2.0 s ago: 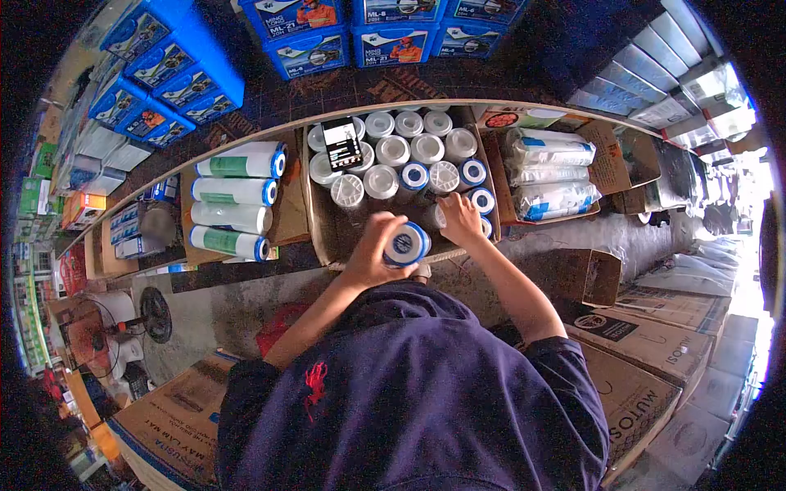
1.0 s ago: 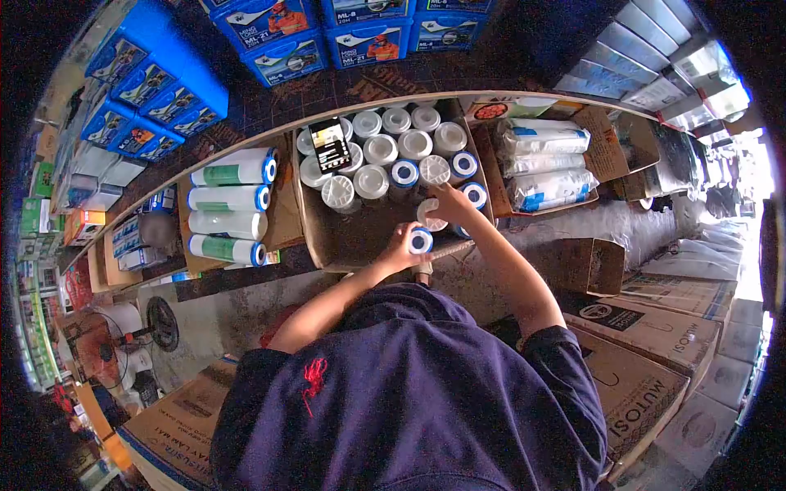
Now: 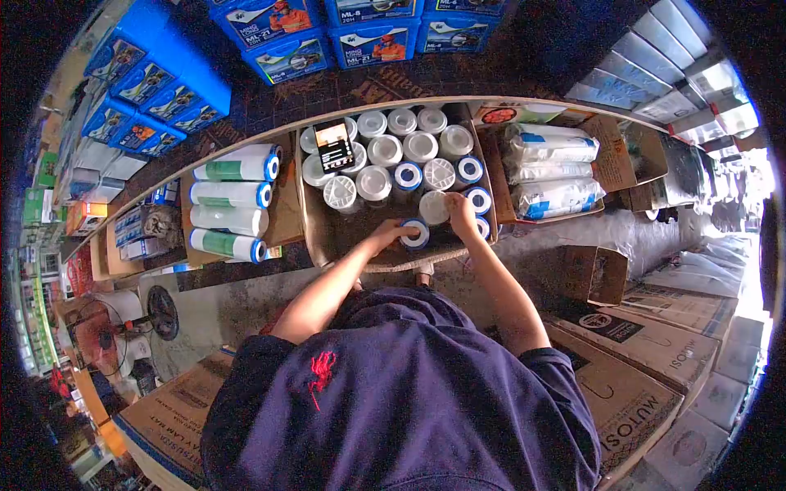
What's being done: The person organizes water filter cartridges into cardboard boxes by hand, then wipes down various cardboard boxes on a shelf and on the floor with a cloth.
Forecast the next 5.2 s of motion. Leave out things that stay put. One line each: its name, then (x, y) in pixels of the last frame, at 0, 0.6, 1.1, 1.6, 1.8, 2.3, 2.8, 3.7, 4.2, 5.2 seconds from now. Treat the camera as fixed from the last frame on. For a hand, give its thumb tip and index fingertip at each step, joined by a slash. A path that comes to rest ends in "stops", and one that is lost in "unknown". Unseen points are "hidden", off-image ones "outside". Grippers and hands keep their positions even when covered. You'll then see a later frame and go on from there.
blue-capped filter cartridge with green label: (414, 234) (438, 244) (438, 242) (463, 242) (483, 240) (509, 236) (496, 210) (332, 246) (303, 241) (297, 255)
white filter cartridge with spoked cap: (435, 207) (438, 208) (444, 207) (446, 208) (440, 208) (423, 220) (436, 236) (430, 249) (421, 249) (403, 250)
left hand: (418, 232)/(411, 230) (422, 228)/(430, 227) (434, 220)/(436, 213) (450, 216)/(440, 191) (441, 216)/(434, 189) (427, 235)/(419, 198) (436, 252)/(436, 216) (440, 267)/(439, 239) (339, 266)/(340, 262) (240, 256)/(249, 251)
right hand: (442, 197)/(443, 199) (423, 216)/(452, 193) (434, 241)/(431, 220) (463, 244)/(443, 218) (489, 249)/(467, 222) (515, 243)/(518, 198) (501, 223)/(514, 193) (349, 248)/(331, 241) (321, 240)/(305, 230) (328, 253)/(327, 224)

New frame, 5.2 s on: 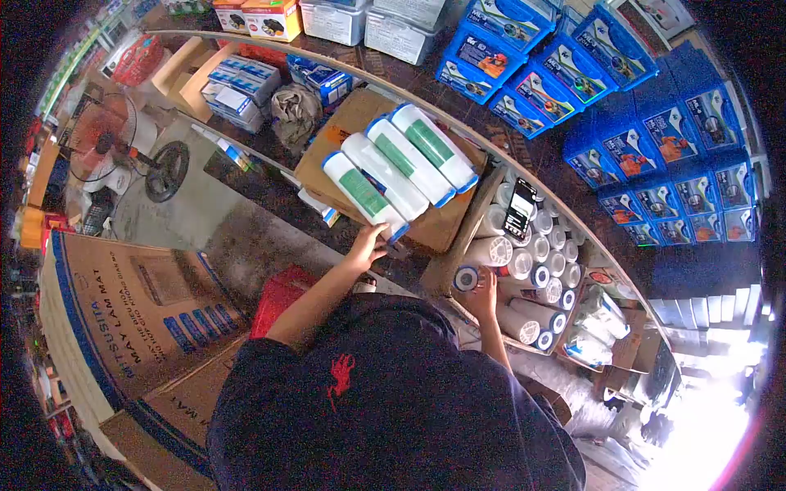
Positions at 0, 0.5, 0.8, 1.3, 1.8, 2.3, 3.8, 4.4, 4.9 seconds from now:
blue-capped filter cartridge with green label: (365, 196) (365, 197) (361, 199) (356, 200) (316, 211) (308, 215) (328, 212) (388, 226) (507, 311)
white filter cartridge with blue and red label: (384, 177) (384, 177) (384, 177) (384, 177) (381, 176) (384, 176) (380, 199) (466, 254) (574, 362)
left hand: (386, 225)/(384, 224) (393, 224)/(390, 221) (387, 226)/(385, 225) (380, 228)/(377, 226) (332, 241)/(332, 241) (325, 242)/(328, 243) (340, 243)/(342, 245) (379, 265)/(372, 242) (488, 313)/(499, 281)
right hand: (460, 287)/(480, 267) (457, 300)/(470, 275) (462, 293)/(465, 274) (469, 278)/(477, 263) (405, 226)/(411, 199) (418, 213)/(428, 187) (413, 228)/(414, 215) (518, 304)/(510, 270) (575, 414)/(580, 389)

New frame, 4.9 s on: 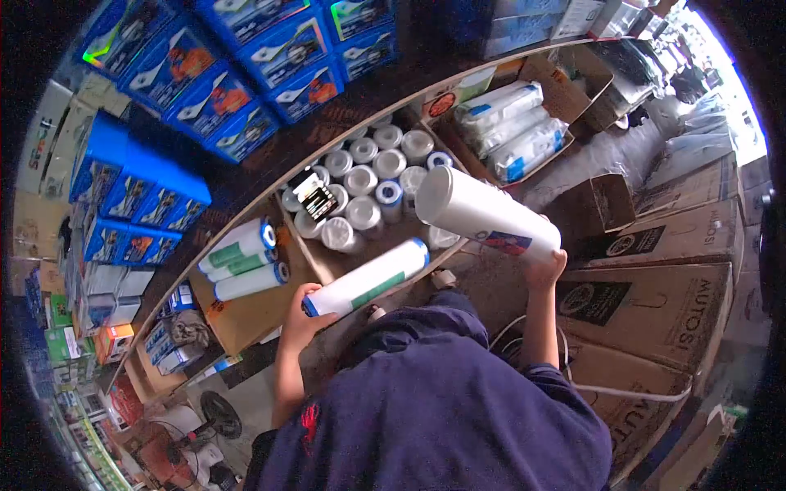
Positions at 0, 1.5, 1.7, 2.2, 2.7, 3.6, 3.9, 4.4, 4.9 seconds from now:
blue-capped filter cartridge with green label: (367, 280) (421, 249) (420, 256) (419, 248) hidden hidden hidden hidden hidden
white filter cartridge with blue and red label: (488, 215) (427, 203) (409, 228) (384, 278) stops
blue-capped filter cartridge with green label: (237, 244) (237, 244) (237, 244) (237, 244) (237, 244) (232, 250) (238, 277) (285, 288) (292, 288)
blue-capped filter cartridge with green label: (250, 281) (250, 281) (250, 281) (250, 281) (250, 281) (250, 281) (250, 281) (249, 280) (260, 327)
left hand: (337, 317)/(318, 288) (448, 255)/(426, 233) (448, 258)/(429, 235) (441, 275)/(433, 263) (408, 302)/(405, 296) (305, 389)/(299, 384) (263, 359)/(258, 355) (275, 282)/(267, 269) (279, 328)/(256, 317)
right hand: (557, 251)/(540, 216) (468, 198)/(453, 159) (436, 230)/(412, 193) (394, 293)/(367, 269) (366, 287)/(343, 262) (254, 266)/(251, 245) (260, 294)/(264, 287) (319, 317)/(324, 304) (337, 313)/(336, 293)

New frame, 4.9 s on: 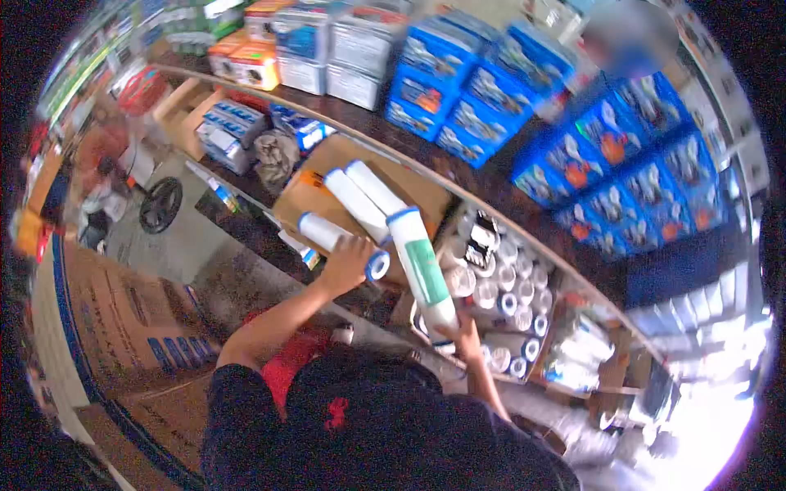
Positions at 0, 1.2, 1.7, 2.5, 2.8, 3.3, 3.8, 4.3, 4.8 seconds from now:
blue-capped filter cartridge with green label: (424, 273) (575, 364) (578, 361) (565, 366) (560, 356) (530, 340) (533, 345) (548, 340) (545, 343)
blue-capped filter cartridge with green label: (344, 245) (583, 357) (536, 352) (532, 348) (538, 351) (557, 356) (579, 363) stops
left hand: (362, 269)/(369, 243) (552, 361)/(574, 340) (500, 356)/(510, 325) (491, 346)/(487, 318) (489, 346)/(490, 320) (488, 342)/(487, 323) (491, 370)/(503, 353) (497, 370)/(511, 346) (501, 374)/(499, 351)
right hand: (436, 327)/(444, 314) (569, 402)/(572, 388) (574, 395)/(577, 383) (574, 385)/(585, 364) (568, 369)/(574, 350) (528, 346)/(526, 337) (528, 353)/(533, 336) (548, 351)/(557, 324) (545, 352)/(555, 326)

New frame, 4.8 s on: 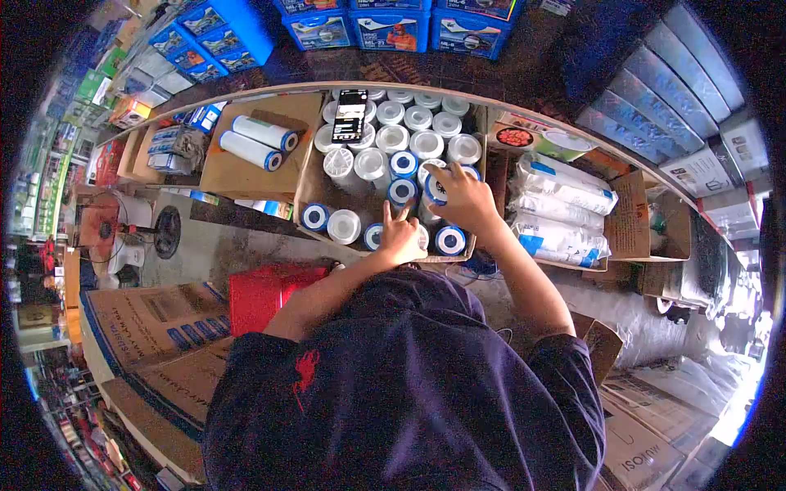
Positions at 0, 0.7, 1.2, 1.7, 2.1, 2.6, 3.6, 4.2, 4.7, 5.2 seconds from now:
blue-capped filter cartridge with green label: (436, 194) (433, 199) (431, 212) (429, 217) (431, 215) hidden hidden hidden hidden hidden
blue-capped filter cartridge with green label: (402, 193) (402, 193) (402, 193) (364, 195) (403, 196) (372, 193) hidden hidden hidden hidden
blue-capped filter cartridge with green label: (250, 151) (250, 151) (250, 151) (250, 151) (250, 151) (250, 151) (242, 150) (248, 166) (280, 196) (335, 202)
blue-capped filter cartridge with green label: (265, 133) (265, 133) (265, 133) (265, 133) (265, 133) (265, 133) (265, 133) (265, 133) (260, 146) (254, 157)
left hand: (423, 254)/(412, 226) (408, 257)/(411, 217) (418, 251)/(418, 211) (375, 213)/(356, 186) (395, 213)/(408, 188) (388, 219)/(387, 183) (204, 220)/(200, 207) (214, 158)/(211, 142) (260, 162)/(266, 134) (254, 164)/(260, 147)
right hand: (435, 205)/(430, 165) (424, 210)/(434, 177) (421, 214)/(424, 185) (418, 214)/(421, 188) (428, 211)/(436, 191) (399, 238)/(401, 207) (250, 181)/(247, 158) (255, 192)/(265, 170) (296, 203)/(322, 183) (351, 218)/(380, 203)

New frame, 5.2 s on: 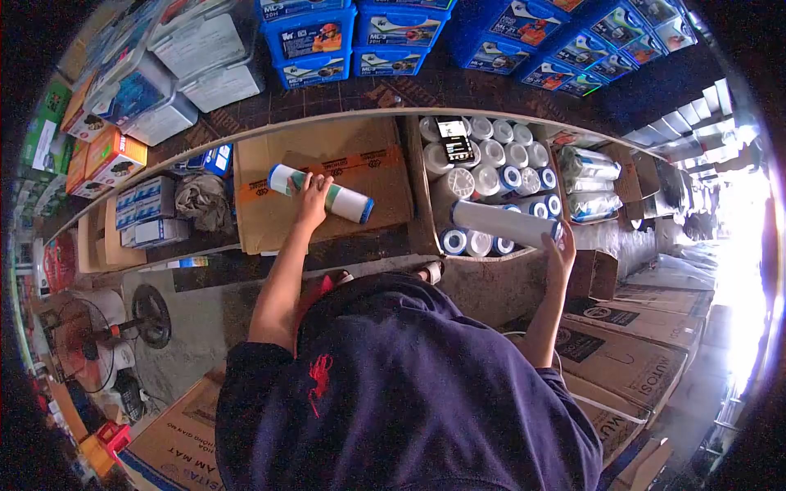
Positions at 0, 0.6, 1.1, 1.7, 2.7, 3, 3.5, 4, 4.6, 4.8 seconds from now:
blue-capped filter cartridge with green label: hidden hidden hidden hidden hidden hidden hidden hidden (504, 213) (518, 195)
blue-capped filter cartridge with green label: (506, 225) (466, 212) (505, 212) (480, 213) (467, 214) (461, 213) (455, 216) (454, 215) (468, 213) (468, 213)
blue-capped filter cartridge with green label: (321, 193) (313, 227) (318, 231) (330, 229) (339, 234) (341, 236) (344, 241) (352, 235) stops
left hand: (320, 201)/(329, 179) (318, 244)/(300, 211) (322, 255)/(302, 226) (335, 253)/(314, 223) (340, 260)/(321, 229) (345, 263)/(326, 229) (350, 267)/(334, 235) (356, 261)/(340, 230) stops
right hand: (545, 235)/(560, 219) (477, 221)/(472, 193) (523, 219)/(536, 183) (490, 222)/(499, 197) (479, 208)/(489, 195) (470, 209)/(479, 193) (459, 205)/(480, 184) (461, 205)/(480, 183) (498, 219)/(518, 202) (506, 204)/(526, 183)

